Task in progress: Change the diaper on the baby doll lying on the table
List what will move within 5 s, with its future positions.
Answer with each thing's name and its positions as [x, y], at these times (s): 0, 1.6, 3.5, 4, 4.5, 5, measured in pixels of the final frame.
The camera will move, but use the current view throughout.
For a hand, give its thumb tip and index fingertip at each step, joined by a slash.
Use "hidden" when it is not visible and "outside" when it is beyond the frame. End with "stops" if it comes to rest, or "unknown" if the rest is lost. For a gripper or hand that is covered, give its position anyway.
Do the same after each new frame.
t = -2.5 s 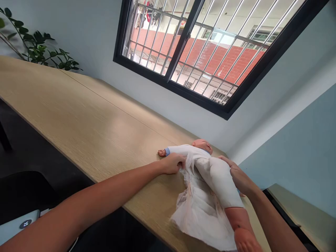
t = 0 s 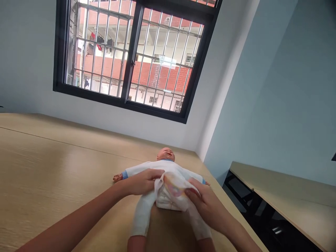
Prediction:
white printed diaper: [172, 192] [166, 195] [163, 200] [162, 201] [163, 200] [164, 195]
right hand: [185, 187]/[185, 196] [192, 198]/[195, 196] [188, 183]/[190, 186] unknown

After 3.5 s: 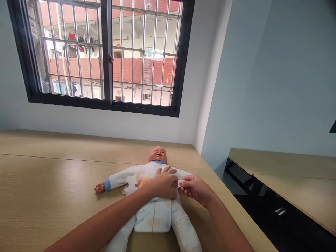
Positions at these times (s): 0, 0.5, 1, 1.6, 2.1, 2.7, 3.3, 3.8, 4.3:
white printed diaper: [153, 206] [152, 209] [152, 208] [154, 202] [151, 205] [153, 207] [153, 208] [153, 198] [152, 204]
left hand: [173, 195]/[174, 188] [173, 193]/[184, 171] [161, 187]/[173, 160] [126, 174]/[132, 171] [130, 189]/[128, 188] [123, 188]/[128, 186] [125, 194]/[129, 187] [126, 195]/[128, 188] [128, 189]/[124, 189]

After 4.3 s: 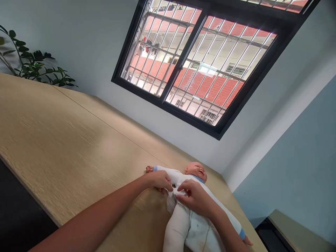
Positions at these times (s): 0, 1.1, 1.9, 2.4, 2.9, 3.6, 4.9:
white printed diaper: [200, 227] [193, 226] [198, 230] [198, 234] [194, 225] [203, 218] [202, 227]
left hand: [171, 192]/[166, 189] [169, 186]/[166, 186] [186, 183]/[181, 183] [193, 191]/[189, 191] [198, 198]/[195, 200] [200, 200]/[195, 199] [194, 204]/[197, 208]
right hand: [178, 196]/[179, 195] [175, 196]/[173, 205] [181, 195]/[182, 205] [189, 207]/[183, 201] [191, 211]/[185, 202] [215, 202]/[219, 214] [215, 208]/[206, 209]

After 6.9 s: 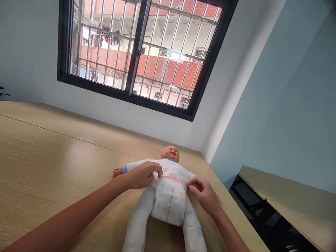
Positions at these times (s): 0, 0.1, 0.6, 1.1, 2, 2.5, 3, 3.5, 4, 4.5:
left hand: [150, 177]/[161, 179] [157, 175]/[166, 175] [166, 189]/[172, 181] [167, 188]/[169, 188] [158, 176]/[155, 179] stops
right hand: [188, 186]/[188, 188] [188, 184]/[186, 186] [180, 184]/[178, 179] [177, 189]/[170, 187] [187, 182]/[190, 196] [185, 188]/[189, 196] [185, 189]/[188, 195] [184, 191]/[187, 196] [183, 189]/[186, 196] [184, 186]/[186, 196]

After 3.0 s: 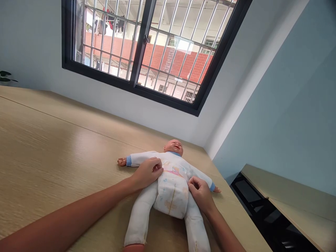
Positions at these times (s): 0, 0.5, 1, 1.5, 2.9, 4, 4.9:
left hand: [162, 168]/[159, 171] [161, 169]/[159, 171] [161, 169]/[159, 171] [161, 169]/[159, 171] [166, 175]/[174, 177] [147, 168]/[156, 165] [140, 157]/[143, 159]
right hand: [189, 183]/[192, 189] [188, 184]/[190, 189] [187, 182]/[190, 190] [187, 180]/[189, 189] [187, 180]/[190, 190] [195, 187]/[203, 193] [194, 188]/[201, 194]

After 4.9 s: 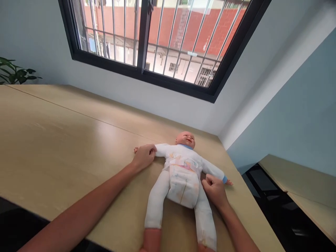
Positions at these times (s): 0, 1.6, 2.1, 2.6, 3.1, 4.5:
white printed diaper: [184, 182] [187, 176] [188, 174] [186, 180] [183, 181] [183, 180]
left hand: [152, 151]/[156, 153] [164, 162]/[167, 162] [165, 162]/[168, 163] [164, 162]/[165, 164] [163, 161]/[165, 164] [156, 153]/[161, 150]

